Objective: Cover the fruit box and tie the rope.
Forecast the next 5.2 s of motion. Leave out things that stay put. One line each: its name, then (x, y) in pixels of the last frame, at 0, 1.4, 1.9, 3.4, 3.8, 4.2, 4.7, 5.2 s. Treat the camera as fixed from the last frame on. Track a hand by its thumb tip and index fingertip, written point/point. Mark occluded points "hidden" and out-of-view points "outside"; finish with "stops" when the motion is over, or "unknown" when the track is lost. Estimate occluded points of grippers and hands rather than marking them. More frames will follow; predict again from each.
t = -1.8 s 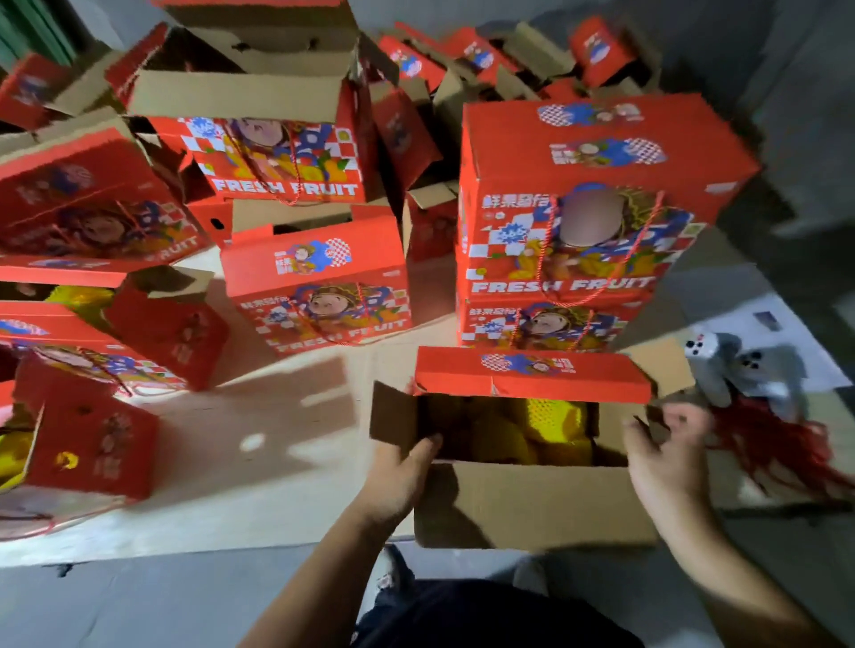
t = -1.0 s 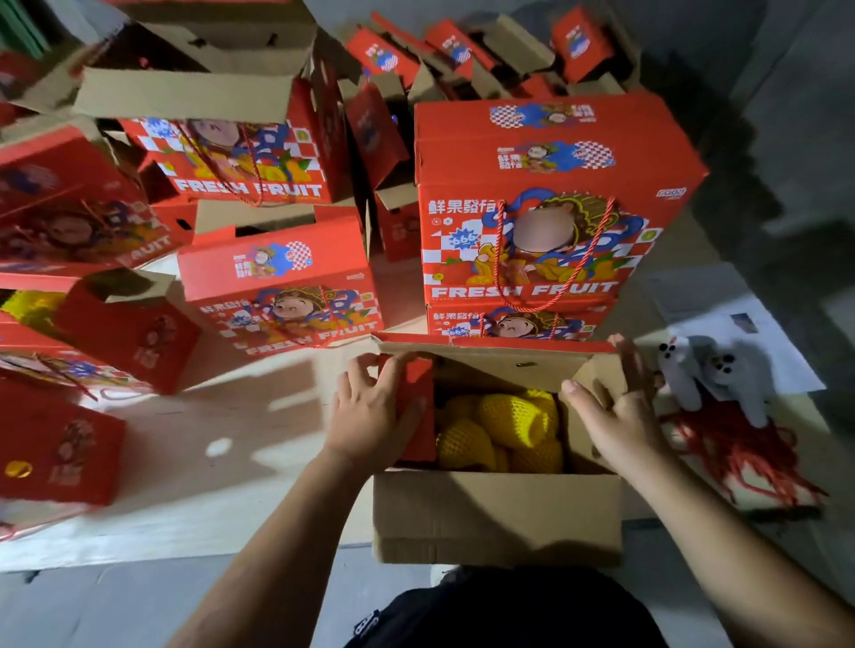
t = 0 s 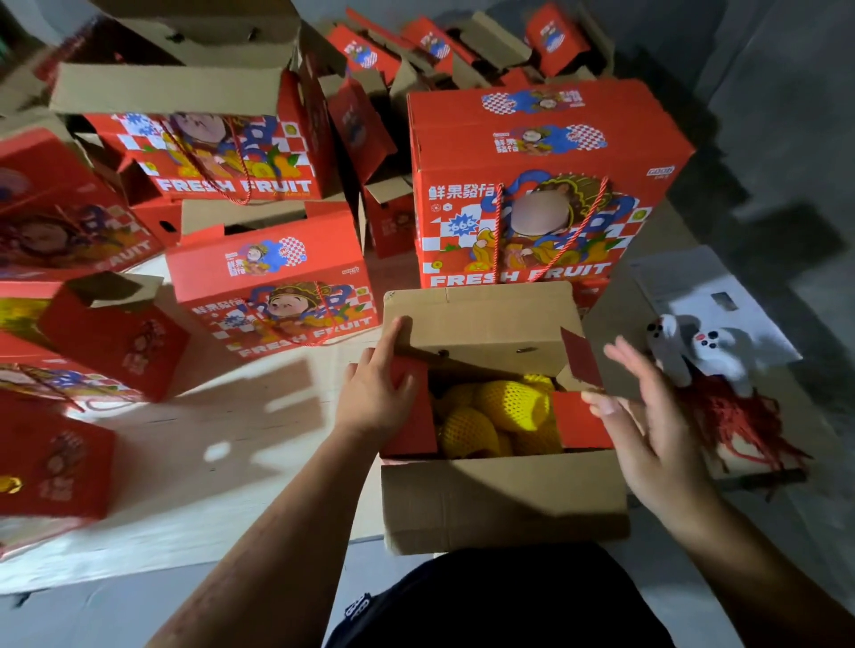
red fruit gift box with rope handles: (494, 428) (494, 414) (493, 416) (498, 417) (498, 414) (508, 414) (498, 418) (496, 421)
left hand: (411, 368)/(402, 314) (477, 469)/(456, 387) (482, 471)/(448, 383) (452, 337)/(428, 356) (462, 392)/(435, 338) (472, 384)/(440, 345) (476, 401)/(450, 337) (482, 418)/(455, 337)
right hand: (602, 402)/(607, 349) (528, 466)/(547, 382) (525, 474)/(535, 362) (531, 330)/(528, 293) (507, 463)/(503, 395) (518, 468)/(531, 387) (527, 397)/(534, 327) (518, 401)/(513, 336)

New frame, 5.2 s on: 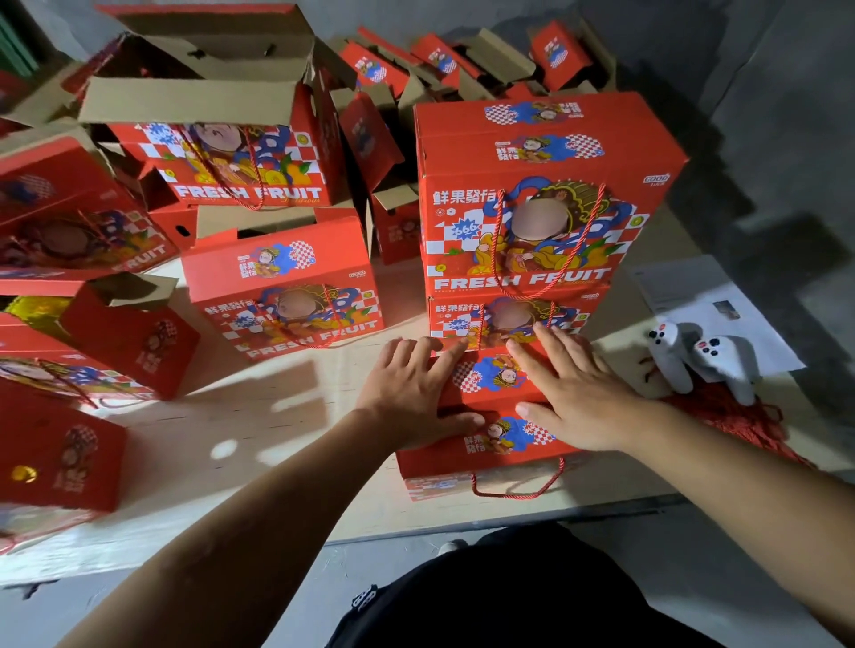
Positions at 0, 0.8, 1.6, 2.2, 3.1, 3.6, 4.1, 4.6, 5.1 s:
red fruit gift box with rope handles: (497, 421) (493, 417) (458, 422) (461, 424) (465, 418) (456, 421) (460, 415) stops
left hand: (483, 417)/(458, 339) (468, 395)/(439, 343) (477, 403)/(494, 404) (410, 441)/(382, 366) (426, 393)/(406, 344) (441, 375)/(438, 325) (447, 472)/(439, 395) (451, 464)/(430, 393) (452, 467)/(439, 385)
right hand: (519, 402)/(514, 339) (527, 391)/(586, 320) (454, 412)/(438, 369) (502, 411)/(473, 353) (507, 413)/(491, 360) (497, 413)/(489, 361) (481, 440)/(484, 361) (512, 418)/(520, 359) (515, 408)/(501, 352)

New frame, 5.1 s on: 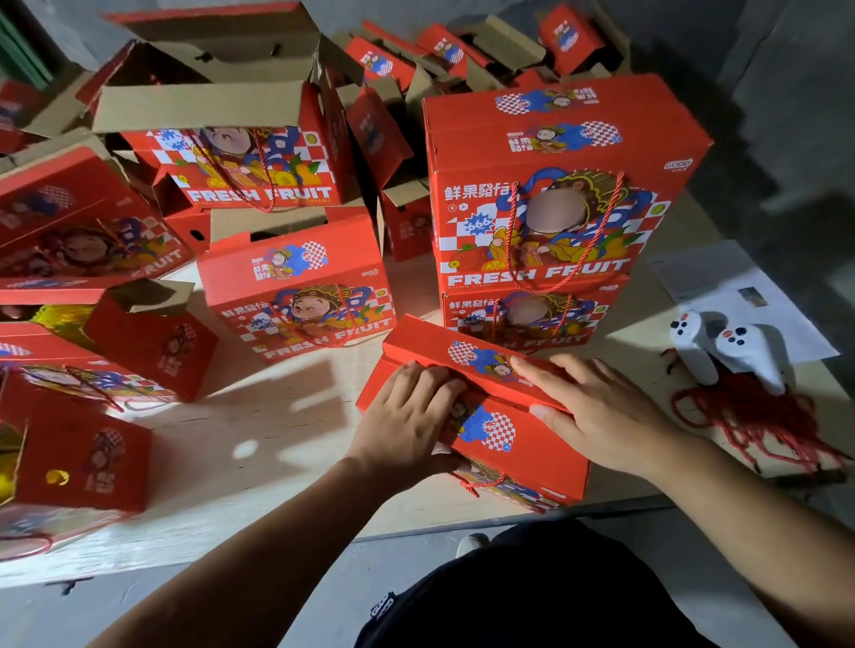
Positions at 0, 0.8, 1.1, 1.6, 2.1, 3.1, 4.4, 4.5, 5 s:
left hand: (472, 466)/(456, 383) (478, 472)/(469, 359) (480, 465)/(471, 363) (442, 402)/(397, 366) (339, 366)/(366, 364) (420, 376)/(415, 364) (467, 475)/(452, 402) (466, 475)/(451, 404) (477, 478)/(477, 385)
right hand: (536, 406)/(520, 349) (525, 431)/(520, 361) (465, 444)/(494, 359) (469, 407)/(501, 342) (578, 385)/(588, 336) (413, 440)/(441, 359) (543, 509)/(549, 414) (531, 516)/(543, 416) (520, 490)/(520, 408)

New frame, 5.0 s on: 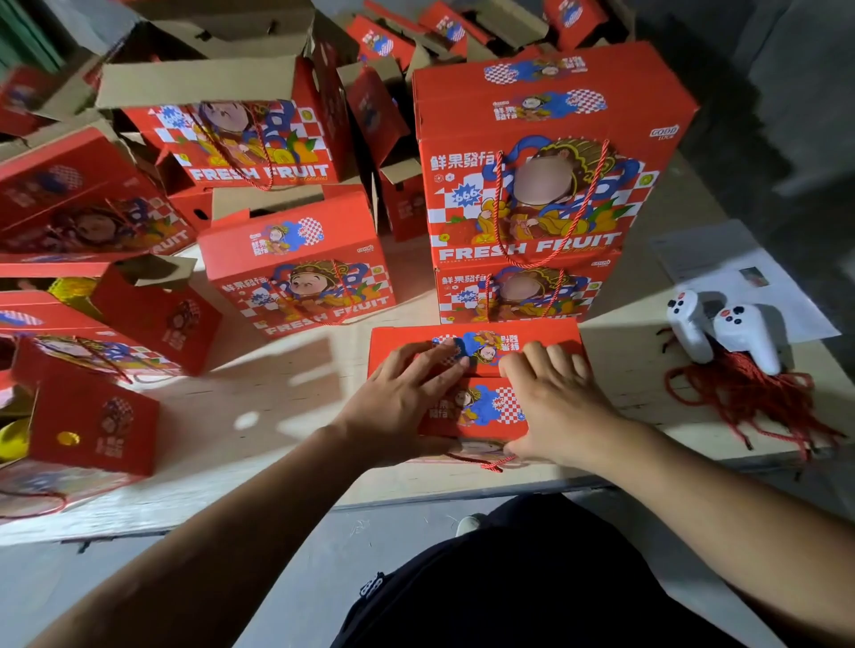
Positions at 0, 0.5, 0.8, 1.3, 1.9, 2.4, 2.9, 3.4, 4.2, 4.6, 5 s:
red fruit gift box with rope handles: (478, 390) (482, 394) (485, 396) (487, 394) (491, 395) (482, 394) (476, 391) (462, 411) (448, 332) (450, 348) (476, 367)
left hand: (460, 443)/(464, 355) (468, 386)/(461, 345) (460, 371)/(456, 322) (417, 360)/(407, 348) (411, 345)/(394, 339) (431, 275)/(438, 301) (460, 342)/(475, 349) (469, 385)/(472, 325) (288, 327)/(322, 314) (333, 349)/(358, 345) (369, 370)/(371, 352)
right hand: (503, 455)/(505, 377) (502, 456)/(514, 376) (494, 458)/(513, 359) (541, 359)/(567, 317) (484, 334)/(480, 331) (498, 458)/(457, 405) (486, 403)/(489, 413) (469, 362)/(453, 309) (398, 65)/(420, 143) (371, 201)/(398, 239) (407, 217)/(428, 254)

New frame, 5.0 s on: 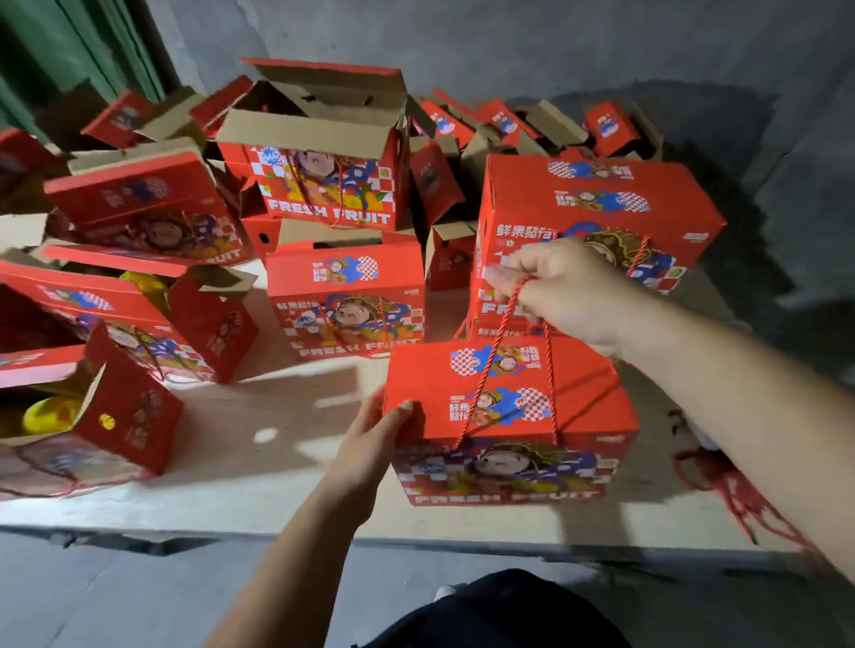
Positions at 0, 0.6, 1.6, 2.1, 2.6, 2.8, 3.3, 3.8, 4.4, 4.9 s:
red fruit gift box with rope handles: (508, 414) (498, 400) (557, 383) stops
red fruit gift box with rope handles: (347, 291) (347, 291) (347, 291) (347, 291) (347, 291) (345, 282) (345, 287) (336, 373) (336, 383) (338, 385)
left hand: (416, 399)/(414, 384) (410, 399)/(401, 389) (494, 370)/(483, 347) (509, 385)/(488, 365) (354, 351)/(350, 335) (290, 296)/(257, 313) (278, 283)/(285, 282) (256, 384)/(255, 362) (271, 394)/(236, 375) (287, 416)/(266, 369)
right hand: (485, 271)/(497, 303) (509, 314)/(511, 320) (630, 378)/(633, 362) (613, 380)/(643, 365) (403, 355)/(409, 319) (389, 278)/(423, 280) (398, 291)/(405, 307) (399, 391)/(444, 401) (348, 441)/(371, 375) (443, 375)/(482, 347)

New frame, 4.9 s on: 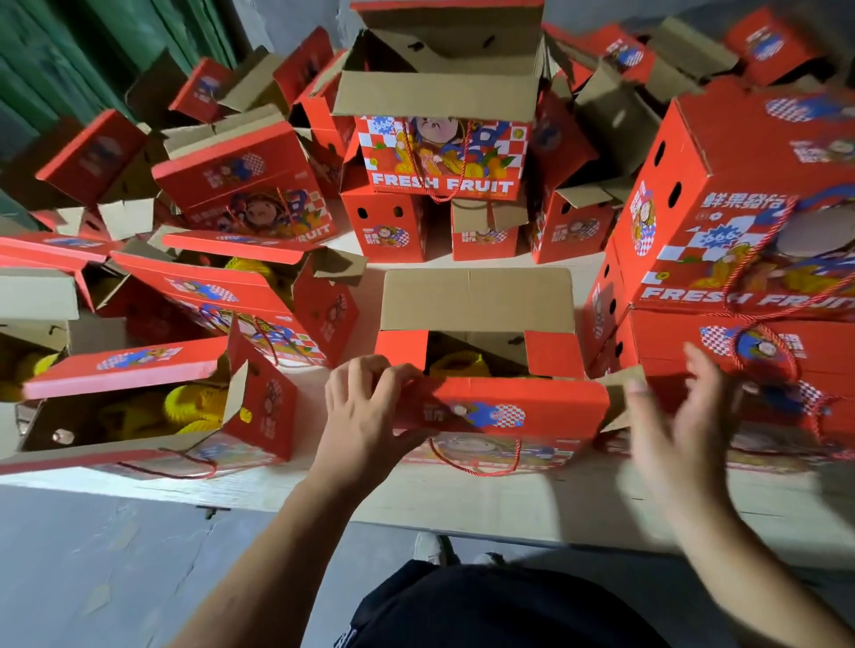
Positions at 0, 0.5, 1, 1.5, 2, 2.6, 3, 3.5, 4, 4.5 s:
red fruit gift box with rope handles: (488, 387) (486, 380) (476, 378) (476, 378) (467, 375) (467, 374) (472, 386) (473, 394) (473, 394) (464, 392)
left hand: (438, 422)/(410, 371) (423, 396)/(413, 369) (448, 439)/(415, 349) (443, 449)/(412, 378) (429, 439)/(404, 371) (441, 429)/(421, 344) (367, 317)/(373, 302) (429, 379)/(423, 332) (436, 370)/(423, 317) (448, 409)/(451, 351)
right hand: (634, 385)/(672, 348) (573, 412)/(586, 366) (510, 447)/(541, 359) (532, 349)/(583, 304) (516, 378)/(548, 352) (510, 382)/(542, 347) (598, 313)/(579, 322) (530, 395)/(543, 363) (521, 386)/(545, 331) (477, 402)/(498, 348)

